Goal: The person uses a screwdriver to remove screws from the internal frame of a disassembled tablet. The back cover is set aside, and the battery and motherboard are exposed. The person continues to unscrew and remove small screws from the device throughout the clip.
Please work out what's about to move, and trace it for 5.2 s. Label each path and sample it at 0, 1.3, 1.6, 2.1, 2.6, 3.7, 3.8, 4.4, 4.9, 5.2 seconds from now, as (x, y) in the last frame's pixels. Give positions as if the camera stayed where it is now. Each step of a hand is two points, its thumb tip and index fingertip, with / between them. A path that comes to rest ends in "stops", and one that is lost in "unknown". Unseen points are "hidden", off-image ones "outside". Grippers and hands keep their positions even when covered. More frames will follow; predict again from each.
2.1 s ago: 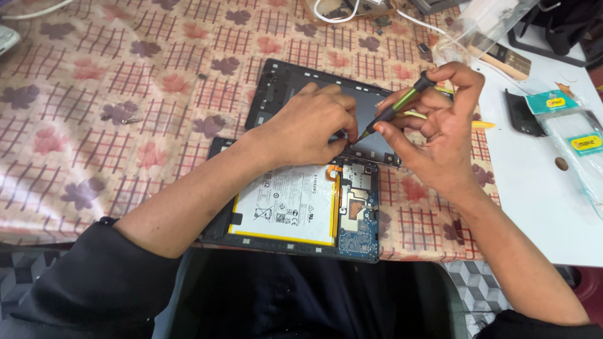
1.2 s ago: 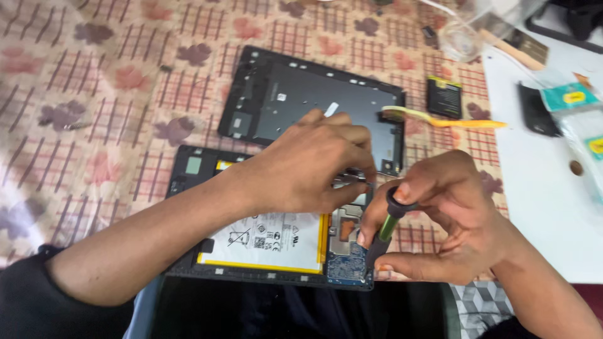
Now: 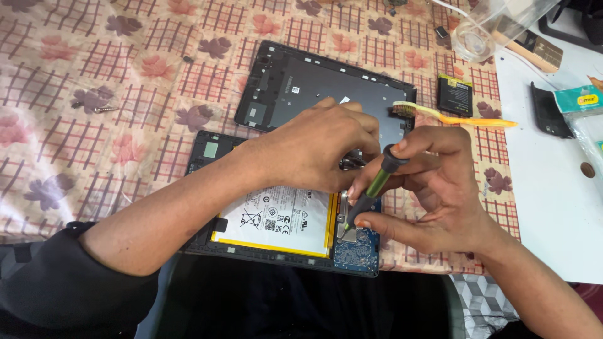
green and black screwdriver: (371, 192) (370, 223) (372, 219) (388, 235) (382, 213) (431, 110) (433, 108) (435, 105) (435, 109) (431, 111)
left hand: (353, 189)/(368, 170) (360, 196)/(363, 177) (346, 184)/(365, 172) (347, 127)/(350, 122) (314, 98)/(324, 102) (340, 109)/(342, 100) (347, 117)/(351, 109) (352, 135)/(364, 131) stops
right hand: (366, 218)/(402, 151) (374, 240)/(401, 204) (377, 231)/(399, 201) (388, 254)/(412, 229) (375, 229)/(410, 188) (433, 103)/(498, 73) (436, 102)/(501, 78) (428, 101)/(498, 92) (428, 107)/(501, 93) (424, 109)/(496, 94)

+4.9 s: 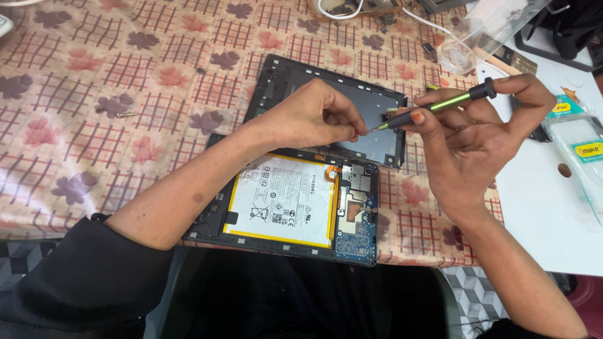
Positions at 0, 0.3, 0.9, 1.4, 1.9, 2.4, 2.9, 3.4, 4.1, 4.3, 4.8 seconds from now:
green and black screwdriver: (429, 109) (425, 112) (425, 112) (422, 113) (405, 197) (396, 222) (405, 245) (412, 280) (414, 271) (402, 233) (407, 264)
left hand: (352, 135)/(361, 131) (350, 135)/(361, 133) (347, 139)/(360, 133) (346, 142)/(362, 132) (346, 200)/(361, 170) (342, 202)/(359, 179) (341, 203)/(360, 179) (341, 202)/(359, 177) (358, 144)/(366, 138) (359, 116)/(367, 110) (350, 112)/(355, 107)
right hand: (422, 108)/(488, 94) (419, 110)/(484, 95) (416, 113)/(482, 92) (413, 115)/(478, 94) (412, 205)/(439, 150) (406, 234)/(423, 190) (410, 271)/(440, 220) (429, 284)/(456, 293) (436, 280)/(459, 279) (390, 261)/(434, 209) (417, 266)/(433, 261)

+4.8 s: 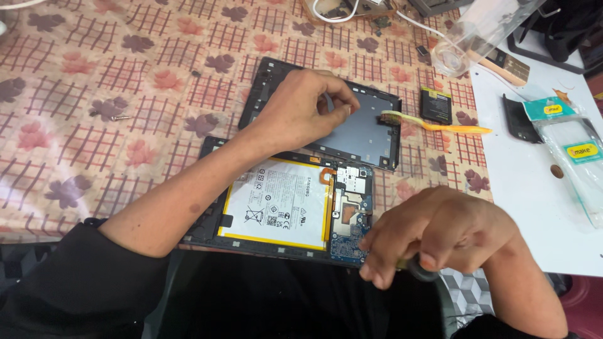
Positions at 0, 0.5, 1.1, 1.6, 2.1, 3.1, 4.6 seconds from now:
green and black screwdriver: (400, 263) (392, 224) (399, 74) (367, 75) (376, 82) (397, 125) (396, 128)
left hand: (346, 112)/(351, 108) (343, 110)/(348, 106) (331, 85)/(336, 80) (331, 85)/(335, 81) (333, 91)/(336, 87) (346, 171)/(346, 162) (342, 173)/(346, 163)
right hand: (411, 264)/(426, 259) (381, 253)/(410, 197) (389, 85)/(444, 49) (356, 89)/(406, 52) (368, 95)/(418, 50) (393, 138)/(437, 84) (390, 143)/(436, 95)

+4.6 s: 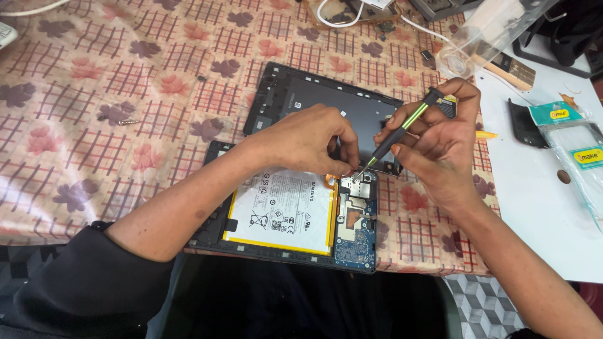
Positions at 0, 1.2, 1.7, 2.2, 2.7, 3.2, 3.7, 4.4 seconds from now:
green and black screwdriver: (399, 133) (397, 139) (388, 144) (399, 147) (391, 146) (398, 145) (394, 140) (388, 141)
left hand: (345, 177)/(348, 168) (344, 176)/(347, 168) (344, 165)/(346, 159) (345, 113)/(345, 108) (341, 114)/(341, 108) (332, 113)/(333, 111) (322, 103)/(323, 102) (324, 105)/(321, 102)
right hand: (393, 147)/(437, 99) (383, 155)/(434, 111) (383, 161)/(411, 125) (387, 148)/(420, 123) (385, 156)/(411, 122) (377, 149)/(401, 123) (380, 160)/(415, 115) (375, 150)/(412, 117)

